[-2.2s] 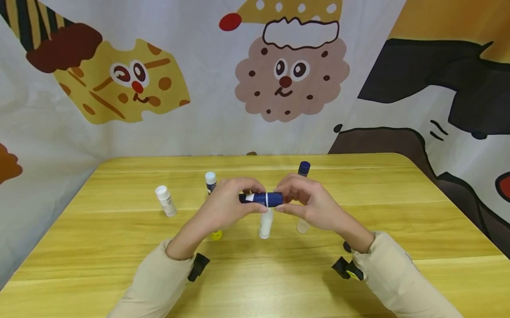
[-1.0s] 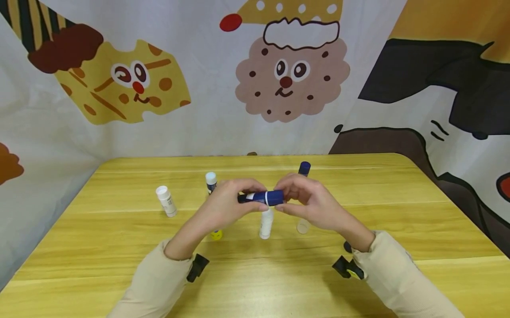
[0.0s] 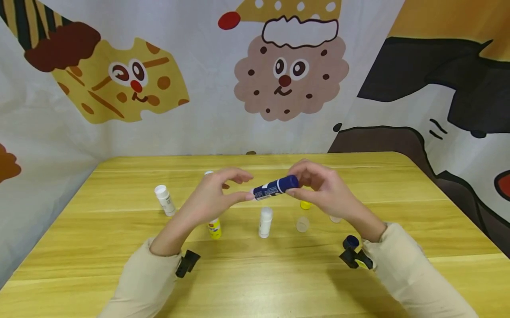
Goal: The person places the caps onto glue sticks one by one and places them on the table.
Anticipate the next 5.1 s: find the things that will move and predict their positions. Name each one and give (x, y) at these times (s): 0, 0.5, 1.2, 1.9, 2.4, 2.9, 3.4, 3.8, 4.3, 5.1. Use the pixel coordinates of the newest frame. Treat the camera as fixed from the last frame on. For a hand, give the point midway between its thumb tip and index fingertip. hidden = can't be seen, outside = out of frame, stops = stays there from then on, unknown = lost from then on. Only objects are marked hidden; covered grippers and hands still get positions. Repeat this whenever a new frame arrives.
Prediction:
navy glue stick with cap: (273, 188) (289, 184) (309, 175) (322, 170) (326, 171) (323, 175) (320, 175) stops
left hand: (255, 187) (239, 182) (220, 181) (204, 179) (191, 177) (174, 174) (152, 175) (142, 176) (138, 183) (147, 190)
right hand: (289, 186) (301, 180) (321, 169) (330, 162) (332, 163) (329, 166) (325, 166) (325, 167) (322, 166) (328, 168)

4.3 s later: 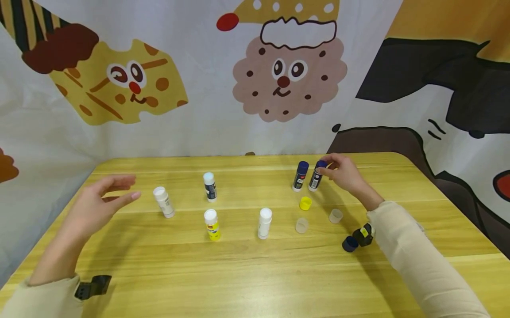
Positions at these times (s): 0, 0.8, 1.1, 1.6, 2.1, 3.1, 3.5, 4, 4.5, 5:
left hand: (137, 185) (145, 191) (147, 191) (153, 193) (158, 195) (165, 200) (165, 200) (164, 200) (161, 198) (161, 195)
right hand: (321, 166) (327, 169) (330, 174) (334, 191) (340, 211) (338, 216) (339, 216) stops

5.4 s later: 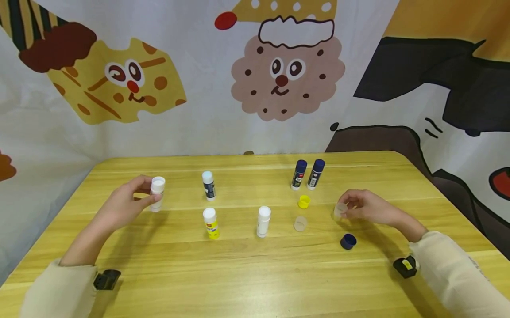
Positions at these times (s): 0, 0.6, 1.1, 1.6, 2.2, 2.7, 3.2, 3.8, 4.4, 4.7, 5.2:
white glue stick: (156, 193) (159, 188) (167, 181) (183, 180) (194, 179) (197, 176) (199, 176) (212, 178) (228, 180) (235, 183) (242, 183)
translucent cap: (340, 209) (343, 199) (340, 191) (329, 187) (312, 183) (301, 180) (291, 178) (286, 177) (281, 177) (277, 179) (274, 179)
left hand: (161, 191) (166, 183) (176, 179) (191, 181) (201, 178) (203, 177) (206, 177) (219, 178) (236, 182) (244, 184) (252, 186)
right hand: (342, 212) (343, 201) (340, 193) (328, 189) (311, 186) (300, 183) (291, 180) (285, 180) (280, 180) (276, 182) (273, 183)

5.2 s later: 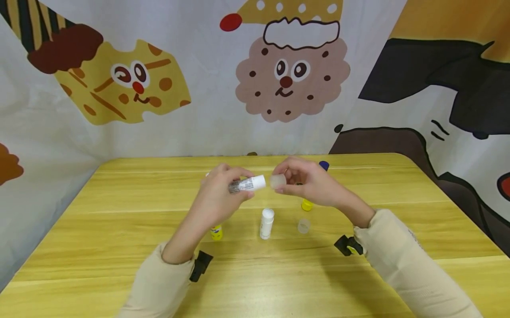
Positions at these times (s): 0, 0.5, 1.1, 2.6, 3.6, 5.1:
white glue stick: (246, 185) (254, 187) (257, 188) (261, 194) (261, 195) (258, 191)
translucent cap: (278, 181) (279, 183) (278, 184) (276, 193) (278, 194) (276, 190)
left hand: (255, 188) (262, 190) (264, 192) (267, 198) (269, 200) (266, 196)
right hand: (277, 185) (277, 187) (276, 188) (278, 196) (280, 199) (277, 195)

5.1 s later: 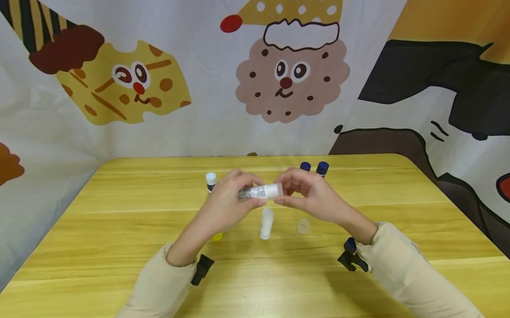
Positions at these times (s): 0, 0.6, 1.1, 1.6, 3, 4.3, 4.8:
white glue stick: (258, 192) (262, 188) (270, 178) (285, 173) (338, 175) stops
translucent cap: (276, 190) (281, 185) (294, 175) (308, 169) (347, 164) (342, 167) (342, 167)
left hand: (266, 196) (268, 192) (261, 182) (245, 175) (202, 179) (189, 184) (191, 185)
right hand: (277, 195) (282, 189) (295, 180) (307, 173) (346, 165) (343, 167) (342, 168)

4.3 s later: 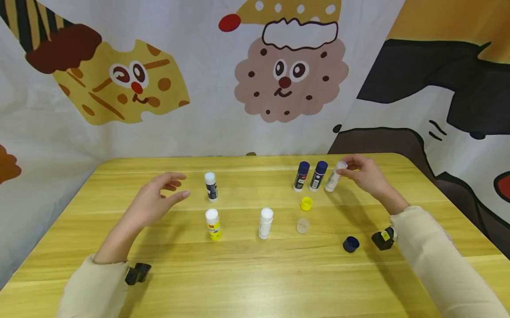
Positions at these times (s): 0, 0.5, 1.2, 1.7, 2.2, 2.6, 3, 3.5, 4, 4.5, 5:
right hand: (342, 167) (341, 167) (340, 167) (343, 168) (348, 170) (350, 177) (352, 188) (348, 215) (350, 237) (353, 244) unknown

